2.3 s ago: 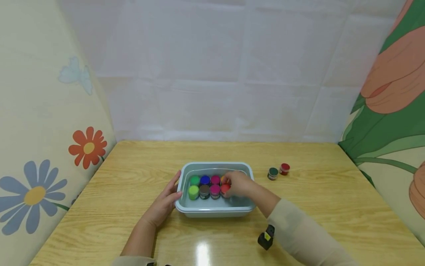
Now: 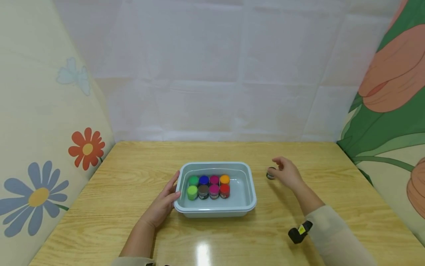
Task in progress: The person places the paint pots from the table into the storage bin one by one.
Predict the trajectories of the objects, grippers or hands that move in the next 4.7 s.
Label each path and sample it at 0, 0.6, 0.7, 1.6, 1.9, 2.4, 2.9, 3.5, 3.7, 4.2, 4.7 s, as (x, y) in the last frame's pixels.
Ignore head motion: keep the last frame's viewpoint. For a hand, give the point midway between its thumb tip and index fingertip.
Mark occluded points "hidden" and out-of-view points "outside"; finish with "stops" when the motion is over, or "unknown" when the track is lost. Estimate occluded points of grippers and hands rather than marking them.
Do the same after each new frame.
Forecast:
dark green paint pot: (270, 173) (272, 173) (272, 173) (272, 173) (270, 171) (266, 165) (256, 163) (235, 170) (231, 173) (221, 180) (212, 189)
right hand: (256, 163) (257, 168) (257, 169) (257, 170) (255, 167) (251, 161) (241, 161) (219, 168) (214, 171) (205, 178) (196, 187)

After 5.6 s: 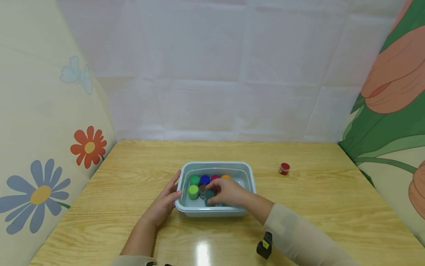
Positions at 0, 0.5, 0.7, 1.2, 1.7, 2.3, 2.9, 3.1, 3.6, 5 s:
right hand: (193, 195) (193, 196) (194, 196) (195, 192) (212, 172) (242, 158) (263, 157) (266, 158) (268, 162) (266, 162)

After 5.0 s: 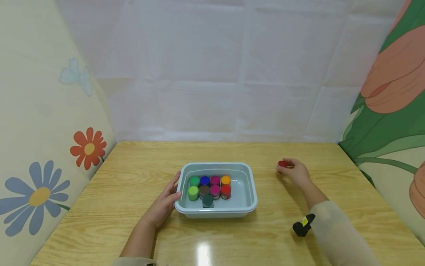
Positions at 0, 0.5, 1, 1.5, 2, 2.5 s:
dark red paint pot: (282, 166) (271, 160) (254, 161) (235, 172) (224, 183) (220, 194)
right hand: (266, 162) (255, 156) (237, 158) (218, 170) (207, 182) (204, 193)

